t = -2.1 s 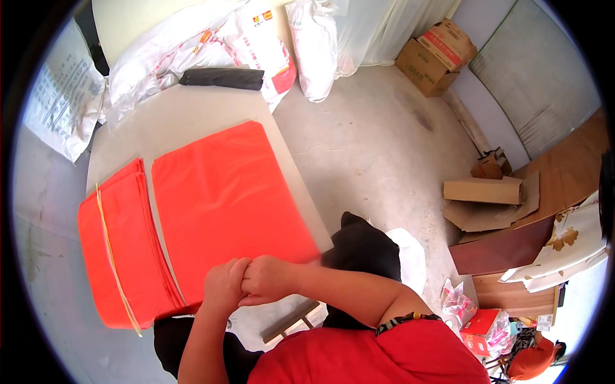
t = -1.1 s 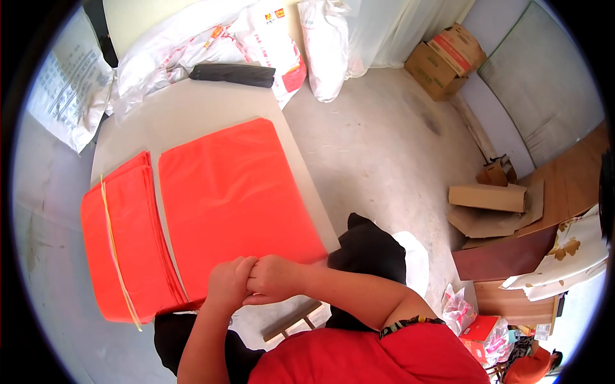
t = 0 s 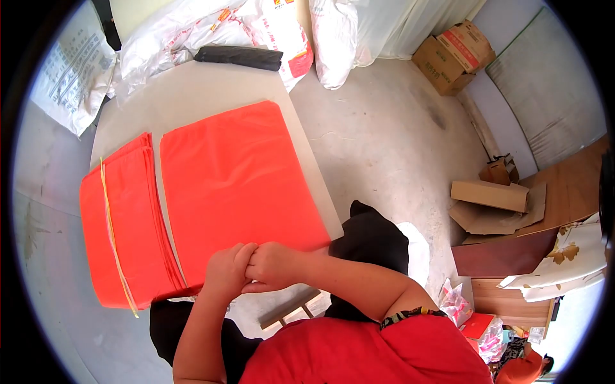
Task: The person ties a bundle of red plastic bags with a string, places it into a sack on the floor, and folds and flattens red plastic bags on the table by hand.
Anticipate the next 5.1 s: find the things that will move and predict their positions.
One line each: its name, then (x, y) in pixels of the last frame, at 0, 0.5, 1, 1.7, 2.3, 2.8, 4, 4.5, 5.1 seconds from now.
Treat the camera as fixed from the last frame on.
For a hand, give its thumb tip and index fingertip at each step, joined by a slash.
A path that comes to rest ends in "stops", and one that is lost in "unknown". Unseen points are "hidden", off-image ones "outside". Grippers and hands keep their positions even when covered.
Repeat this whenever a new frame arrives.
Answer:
red plastic bag: (237, 188) (237, 188) (237, 188) (237, 188) (237, 188) (231, 191) (224, 203) stops
left hand: (252, 265)/(254, 246) (252, 266)/(254, 245) (251, 266)/(252, 247) (252, 265)/(252, 248) (252, 266)/(253, 246) (243, 260)/(238, 248) (246, 280)/(243, 269) (244, 268)/(239, 262) (164, 253)/(171, 243)

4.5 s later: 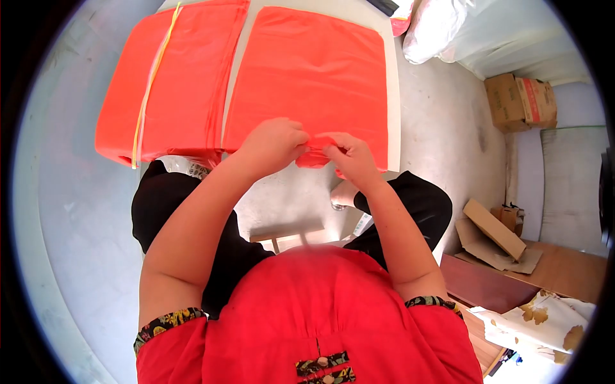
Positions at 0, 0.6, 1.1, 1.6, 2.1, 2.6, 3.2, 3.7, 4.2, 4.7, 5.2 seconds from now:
left hand: (303, 152)/(299, 144) (224, 95)/(232, 93) (245, 144)/(231, 107) (234, 166)/(237, 131) (238, 157)/(248, 139) (247, 125)/(241, 122) (297, 139)/(304, 131) (302, 147)/(309, 140) (296, 150)/(308, 144) (297, 148)/(302, 141) (301, 145)/(303, 141)
right hand: (326, 146)/(319, 142) (340, 119)/(329, 123) (338, 124)/(327, 129) (282, 176)/(276, 153) (249, 193)/(231, 190) (310, 132)/(316, 110) (318, 137)/(323, 119) (331, 173)/(332, 168) (324, 176)/(320, 170) (372, 145)/(359, 137) (438, 161)/(426, 157)

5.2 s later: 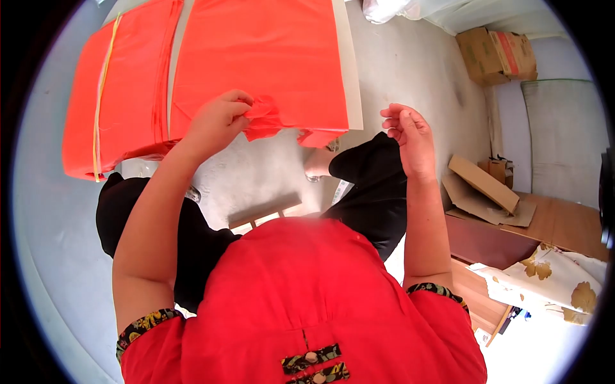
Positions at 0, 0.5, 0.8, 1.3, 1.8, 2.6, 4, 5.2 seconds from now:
left hand: (245, 119)/(247, 114) (240, 117)/(246, 113) (245, 117)/(247, 113) (249, 112)/(255, 101) (249, 108)/(260, 93) (247, 108)/(254, 93) (260, 104)/(270, 89) unknown
right hand: (402, 110)/(388, 108) (355, 150)/(349, 141) (357, 135)/(350, 131) (434, 112)/(420, 107) (452, 186)/(440, 181) (365, 217)/(376, 200) (386, 221)/(396, 212) (381, 219)/(388, 211)

